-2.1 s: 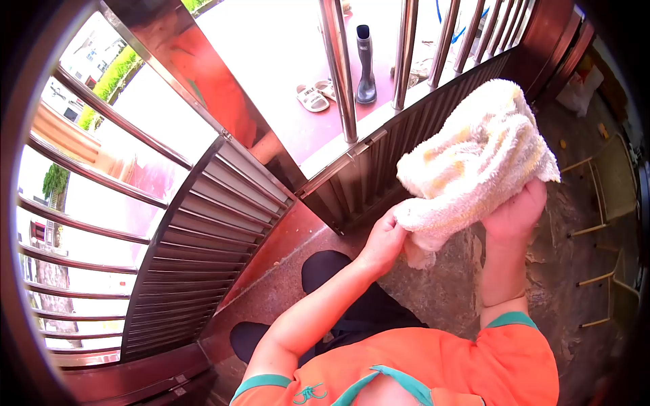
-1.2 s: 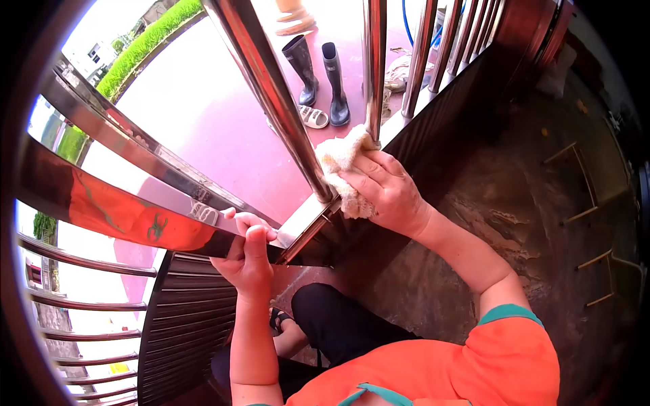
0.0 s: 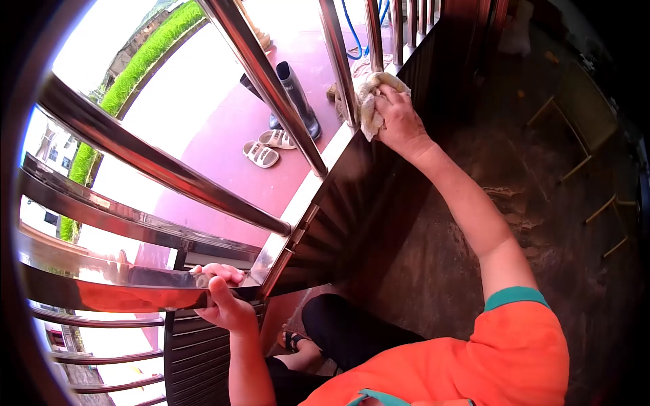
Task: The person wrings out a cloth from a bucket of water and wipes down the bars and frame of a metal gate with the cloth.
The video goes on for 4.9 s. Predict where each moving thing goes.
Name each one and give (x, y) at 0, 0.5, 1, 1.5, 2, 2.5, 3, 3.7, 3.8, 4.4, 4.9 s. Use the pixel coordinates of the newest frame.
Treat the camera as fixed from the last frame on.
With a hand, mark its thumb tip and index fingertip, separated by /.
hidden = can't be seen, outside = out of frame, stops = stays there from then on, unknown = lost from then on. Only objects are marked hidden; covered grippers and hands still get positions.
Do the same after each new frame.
cream terry cloth: (374, 99) (351, 159) hidden (320, 158) hidden (257, 212) (288, 302) outside outside outside outside
steel barred gate leaf: (325, 117) (289, 123) (283, 99) (293, 97) (285, 133) (290, 119) (287, 138) hidden hidden hidden hidden
left hand: (212, 281)/(196, 263) (197, 310)/(198, 269) (198, 302)/(198, 273) (211, 283)/(207, 277) (228, 274)/(211, 272) (243, 281)/(217, 283) (237, 300)/(244, 289) outside outside outside outside
right hand: (371, 119)/(369, 99) (344, 179)/(351, 146) unknown

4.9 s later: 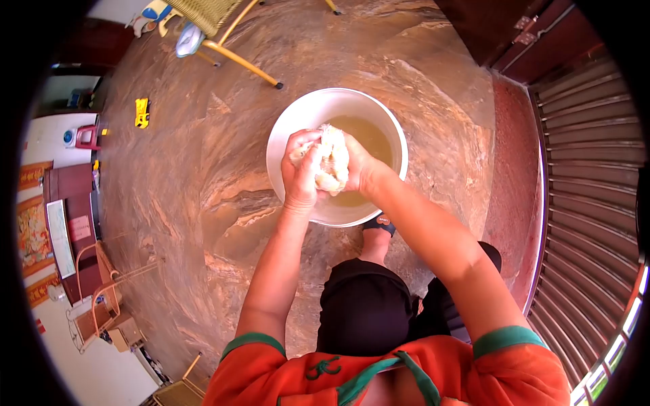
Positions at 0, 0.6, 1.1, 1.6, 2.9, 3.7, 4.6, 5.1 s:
cream terry cloth: (327, 159) (319, 156) (335, 164) (315, 151) hidden hidden hidden hidden
left hand: (313, 151)/(308, 131) (303, 147)/(300, 135) (350, 169)/(348, 153) (311, 134)/(313, 143) unknown
right hand: (323, 126)/(302, 145) (331, 127)/(326, 127) (318, 132)/(312, 140) (319, 137)/(318, 149) unknown

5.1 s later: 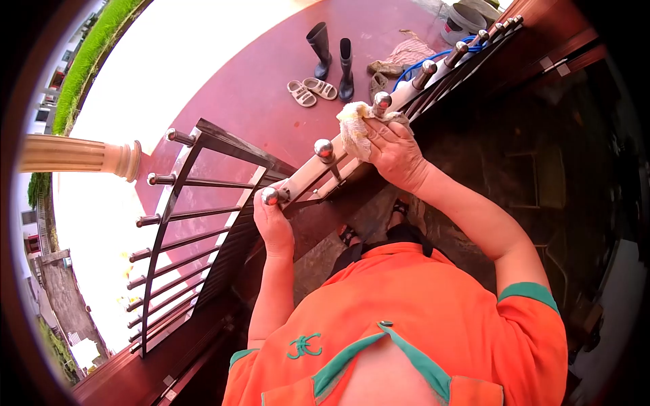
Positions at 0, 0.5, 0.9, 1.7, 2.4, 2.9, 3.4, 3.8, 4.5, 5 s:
cream terry cloth: (361, 127) (374, 104) (389, 119) (303, 163) (489, 120) (420, 143) (491, 90) (528, 119) (470, 49) (480, 63)
steel barred gate leaf: (391, 127) (387, 120) (390, 127) (391, 131) (411, 104) (436, 93) stops
blue cord: (432, 63) (432, 63) (432, 63) (432, 63) (432, 63) (432, 63) (432, 63) (432, 63) (442, 8) (423, 30)
left hand: (266, 193)/(280, 185) (270, 210)/(282, 186) (288, 188)/(285, 192) (288, 188)/(277, 185) (356, 222)/(347, 203) (459, 148)/(463, 117) (512, 110)/(514, 94) (539, 86)/(530, 81) outside (459, 14)/(448, 14)
right hand: (369, 149)/(357, 132) (361, 113)/(361, 88) (385, 115)/(383, 96) (326, 180)/(312, 152) (540, 103)/(516, 77) (432, 83)/(428, 62) (506, 87)/(482, 76) (538, 108)/(524, 96) (466, 67)/(464, 50) (483, 75)/(482, 64)

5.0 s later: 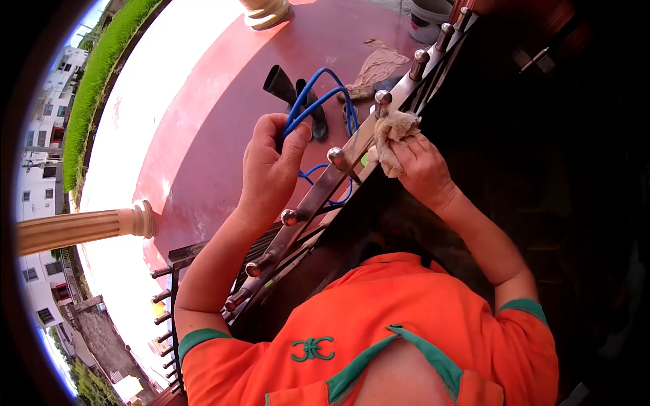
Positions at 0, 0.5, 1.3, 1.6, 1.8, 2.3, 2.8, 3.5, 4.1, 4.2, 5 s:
cream terry cloth: (392, 137) (370, 99) (406, 86) (465, 56) (415, 62) (436, 59) (497, 12) (491, 37) (464, 20) (467, 23) (460, 8)
steel barred gate leaf: (333, 198) (333, 198) (375, 153) (396, 132) (417, 112) (427, 100) (422, 101) (429, 94) (436, 99) stops
blue cord: (323, 101) (323, 117) (350, 146) (377, 133) stops
left hand: (300, 125)/(294, 126) (332, 137)/(326, 134) (348, 173)/(358, 140) (393, 130)/(376, 92) (403, 93)/(396, 75) (399, 89)/(396, 85) (397, 91)/(394, 85) (402, 88)/(401, 80) stops
right hand: (398, 154)/(394, 137) (360, 108)/(361, 66) (433, 106)/(423, 90) (472, 45)/(468, 26) (400, 73)/(403, 35) (451, 73)/(444, 55) (502, 14)/(492, 4) (494, 30)/(491, 22) (454, 24)/outside (457, 31)/(476, 9) (461, 14)/(462, 3)

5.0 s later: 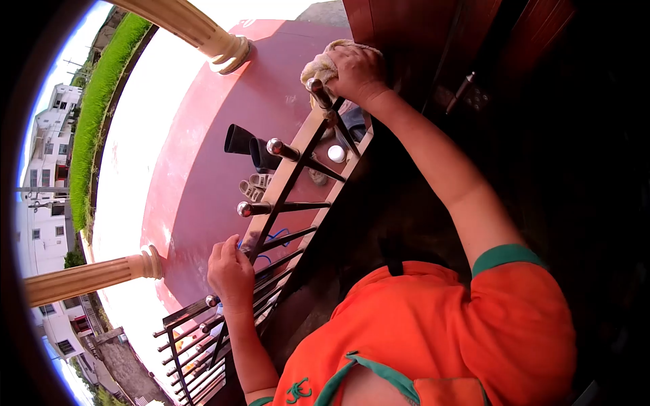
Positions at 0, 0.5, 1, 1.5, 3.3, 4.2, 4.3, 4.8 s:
cream terry cloth: (327, 67) (351, 84) (370, 84) (369, 140) (358, 153) (315, 177) (327, 189) (300, 169)
steel barred gate leaf: (276, 239) (277, 238) (270, 243) (306, 225) (321, 233) (312, 244) (311, 248) (304, 253)
left hand: (235, 248)/(235, 237) (235, 247)/(236, 236) (290, 250)/(258, 236) (277, 203)/(243, 214) (270, 210)/(242, 218) (279, 214)/(252, 224) (278, 216)/(252, 229) (274, 222)/(247, 227)
right hand: (329, 75)/(330, 56) (362, 106)/(369, 81) (361, 87)/(390, 49) (365, 128)/(376, 113) (347, 157)/(348, 148) (325, 180)/(317, 184) (329, 187)/(324, 187) (295, 165)/(283, 165)

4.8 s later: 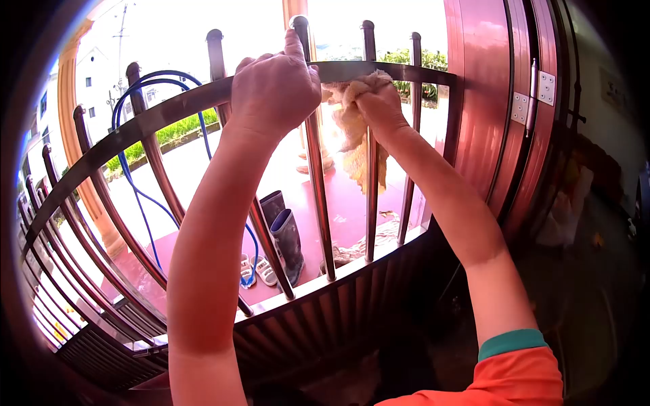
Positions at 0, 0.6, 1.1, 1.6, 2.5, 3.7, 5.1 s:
cream terry cloth: (357, 122) (432, 113) (409, 118) (427, 94) (309, 135) (233, 188) (274, 257)
steel barred gate leaf: (266, 244) (270, 250) (288, 259) (295, 259) (272, 256) (231, 292) (219, 279)
left hand: (309, 66)/(288, 33) (310, 73)/(291, 32) (316, 76)/(296, 33) (325, 75)/(299, 29) (308, 31)/(290, 42) (104, 142)/(90, 122) (228, 297)/(210, 277)
right hand: (358, 104)/(347, 93) (451, 81)/(448, 71) (418, 92)/(415, 88) (431, 81)/(428, 74) (301, 104)/(292, 93) (210, 117)/(205, 111) (258, 236)/(258, 216)

